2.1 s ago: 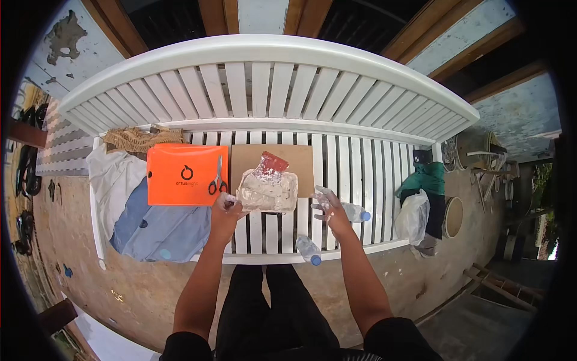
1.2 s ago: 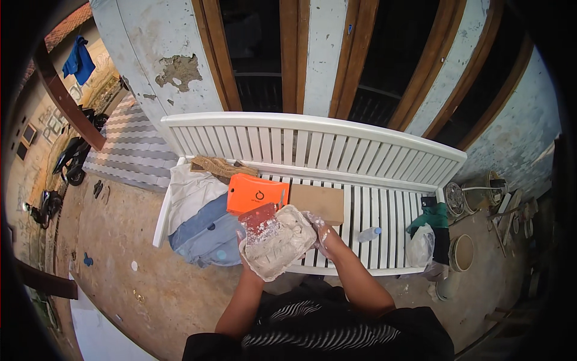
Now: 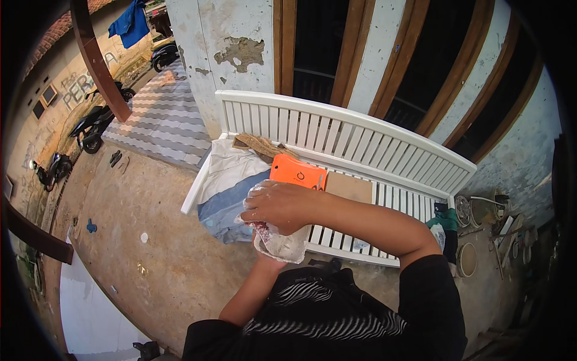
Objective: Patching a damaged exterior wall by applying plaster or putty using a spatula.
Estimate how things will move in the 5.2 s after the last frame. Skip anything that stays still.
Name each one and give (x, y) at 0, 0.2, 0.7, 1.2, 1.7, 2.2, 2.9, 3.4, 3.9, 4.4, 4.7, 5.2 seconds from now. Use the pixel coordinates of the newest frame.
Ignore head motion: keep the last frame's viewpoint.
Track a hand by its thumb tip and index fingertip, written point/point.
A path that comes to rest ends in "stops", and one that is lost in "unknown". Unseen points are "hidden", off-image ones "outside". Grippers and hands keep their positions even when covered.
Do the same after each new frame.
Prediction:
rectangular plastic tub of putty: (282, 242) (277, 232) (273, 227) (284, 227) (278, 225) (282, 227) (286, 226) (289, 225) (288, 224) (285, 221) (278, 216) (284, 216)
red-handled putty scraper: (267, 230) (272, 212) (290, 178) (299, 194) (301, 194) (292, 188) (296, 200) (301, 194) (292, 199) (295, 193) (303, 226) (289, 204)
left hand: (260, 218)/(281, 205) (251, 223)/(275, 204) (241, 221)/(268, 198) (253, 219)/(275, 201) (248, 217)/(272, 196) (247, 221)/(270, 198) (255, 218)/(274, 197) (256, 215)/(278, 196) (255, 214)/(277, 194) (255, 213)/(277, 195) (252, 212)/(271, 192) (256, 209)/(275, 189)
right hand: (273, 226)/(247, 218) (283, 212)/(264, 203) (303, 182)/(305, 171) (307, 206)/(314, 186) (314, 208)/(320, 191) (298, 198)/(310, 179) (304, 212)/(309, 192) (308, 209)/(312, 190) (299, 212)/(300, 192) (303, 207)/(306, 189) (309, 231)/(311, 212) (300, 213)/(295, 196)

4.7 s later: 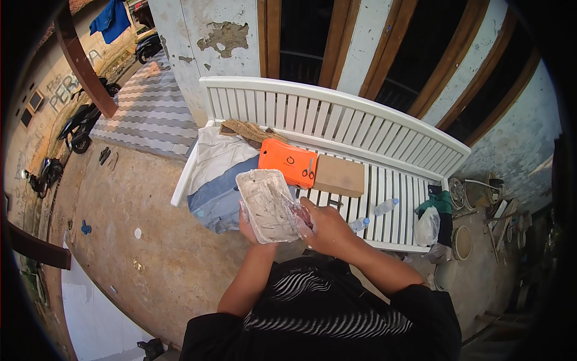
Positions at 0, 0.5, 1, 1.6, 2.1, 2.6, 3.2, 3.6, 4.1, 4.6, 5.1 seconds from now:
rectangular plastic tub of putty: (268, 206) (274, 206) (275, 210) (273, 209) (266, 204) (270, 211) (276, 217) (268, 209) (263, 208) (249, 196) (268, 198)
red-handled putty scraper: (294, 215) (278, 192) (280, 176) (286, 174) (270, 212) (266, 193) (275, 195) (272, 221) (278, 228) (266, 182) (264, 172)
left hand: (240, 203)/(258, 181) (244, 200)/(263, 178) (241, 205)/(262, 181) (240, 201)/(262, 178) (236, 201)/(254, 181) (241, 197)/(262, 178) (248, 197)/(271, 183) (239, 198)/(259, 182) (237, 203)/(252, 184) (222, 192)/(235, 171) (239, 196)/(251, 172)
right hand: (300, 221)/(301, 200) (291, 202)/(284, 184) (296, 187)/(290, 169) (299, 187)/(297, 170) (287, 217)/(278, 202) (286, 201)/(275, 188) (300, 196)/(284, 189) (296, 223)/(279, 212) (299, 232)/(284, 214) (275, 190)/(267, 178) (277, 177)/(275, 163)

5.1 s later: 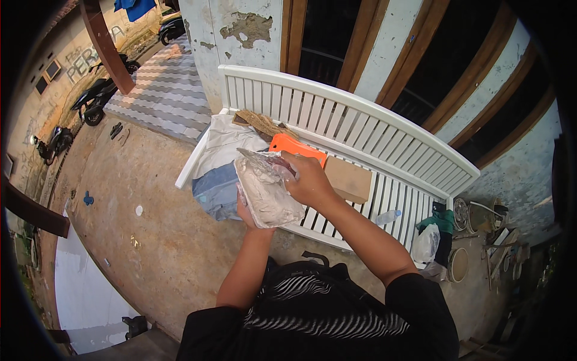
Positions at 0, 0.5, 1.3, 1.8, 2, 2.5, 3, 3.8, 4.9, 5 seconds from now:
rectangular plastic tub of putty: (269, 191) (295, 197) (326, 232) (324, 245) (316, 238) (271, 235) (232, 232) (185, 230) (184, 185) (185, 184)
red-handled putty scraper: (269, 164) (315, 172) (333, 207) (332, 239) (330, 256) (273, 203) (235, 203) (198, 233) (183, 168) (184, 167)
left hand: (240, 185)/(256, 164) (263, 192)/(281, 167) (307, 211)/(325, 196) (317, 216)/(321, 203) (292, 223)/(310, 210) (236, 223)/(259, 203) (203, 221)/(224, 204) (160, 229)/(171, 209) (163, 183)/(176, 166) (164, 182)/(176, 165)
right hand: (280, 172)/(281, 157) (324, 182)/(325, 163) (350, 204)/(335, 194) (347, 223)/(331, 220) (341, 248)/(328, 244) (284, 210)/(282, 195) (247, 220)/(246, 203) (202, 239)/(207, 232) (192, 175)/(189, 166) (193, 172)/(190, 163)

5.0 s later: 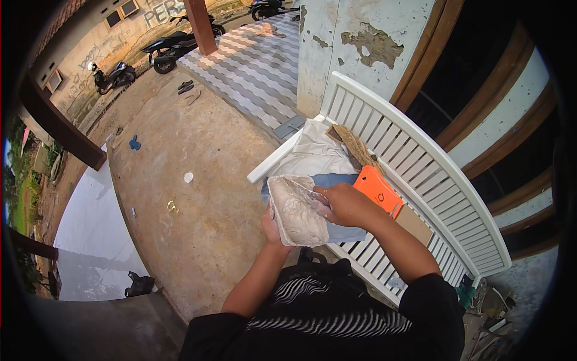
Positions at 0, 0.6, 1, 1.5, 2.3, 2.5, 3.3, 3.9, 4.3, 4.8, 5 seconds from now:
rectangular plastic tub of putty: (298, 211) (286, 187) (274, 169) (255, 137) (240, 129) (240, 132) (229, 137) (227, 136) (225, 132) (211, 136) (201, 136)
red-handled putty scraper: (309, 198) (298, 161) (294, 157) (277, 137) (248, 104) (246, 103) (227, 112) (233, 110) (212, 129) (199, 117) (193, 116)
left hand: (272, 199)/(292, 185) (262, 182)/(281, 167) (251, 162)/(269, 151) (238, 131)/(254, 123) (225, 120)/(242, 113) (224, 120)/(243, 115) (218, 123)/(236, 119) (214, 120)/(234, 118) (210, 120)/(229, 117) (195, 123)/(214, 119) (185, 127)/(203, 120)
right hand: (319, 209)/(317, 196) (308, 171)/(302, 157) (303, 167)/(299, 155) (277, 144)/(280, 147) (250, 112)/(254, 109) (247, 113)/(250, 108) (229, 116)/(234, 114) (236, 119)/(239, 112) (221, 136)/(220, 127) (202, 122)/(204, 118) (197, 122)/(198, 116)

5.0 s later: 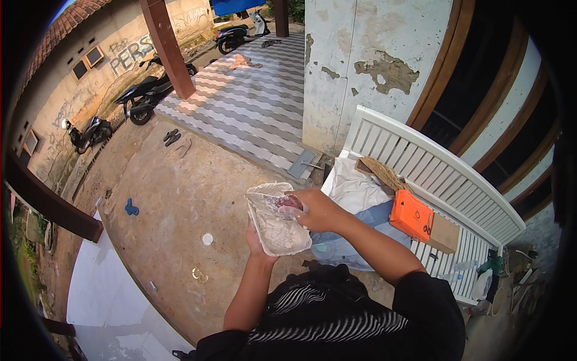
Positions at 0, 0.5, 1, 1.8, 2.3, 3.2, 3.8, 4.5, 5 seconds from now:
rectangular plastic tub of putty: (279, 220) (258, 195) (279, 157) (295, 130) (294, 123) (279, 121) (271, 117) (266, 115) (269, 121)
red-handled putty scraper: (277, 203) (259, 197) (284, 138) (293, 112) (311, 97) (284, 91) (275, 101) (267, 110) (274, 104)
left hand: (251, 212)/(273, 199) (234, 193)/(253, 178) (254, 151)/(272, 140) (280, 118)/(296, 116) (284, 108)/(301, 111) (268, 106)/(286, 108) (260, 107)/(276, 106) (254, 107)/(268, 104) (253, 112)/(270, 110)
right hand: (289, 212)/(284, 202) (269, 197)/(266, 189) (293, 144)/(290, 136) (300, 117)/(300, 109) (316, 104)/(318, 98) (291, 99)/(289, 90) (278, 108)/(278, 103) (266, 116)/(270, 115) (272, 112)/(275, 108)

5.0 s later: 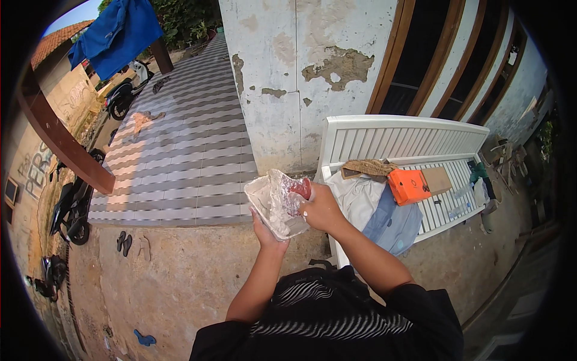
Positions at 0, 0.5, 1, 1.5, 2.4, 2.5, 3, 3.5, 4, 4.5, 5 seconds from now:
rectangular plastic tub of putty: (278, 207) (272, 208) (258, 210) (252, 211) (260, 158) (261, 149) (280, 125) (276, 101) (276, 104) (277, 113) (279, 99)
red-handled putty scraper: (288, 190) (283, 203) (274, 192) (272, 188) (259, 150) (263, 141) (280, 110) (284, 92) (284, 93) (274, 103) (306, 89)
left hand: (250, 207)/(266, 190) (247, 206)/(264, 190) (229, 210)/(246, 192) (224, 212)/(242, 192) (239, 157)/(253, 146) (240, 149)/(254, 137) (261, 122)/(273, 116) (256, 99)/(269, 93) (257, 101)/(270, 95) (262, 110)/(272, 106) (263, 92)/(274, 92)
right hand: (297, 203)/(294, 195) (286, 213)/(286, 206) (278, 202)/(282, 199) (278, 194)/(280, 192) (270, 154)/(265, 143) (273, 143)/(269, 133) (286, 115)/(284, 106) (288, 96)/(288, 93) (291, 99)/(290, 89) (281, 113)/(279, 101) (304, 92)/(303, 91)

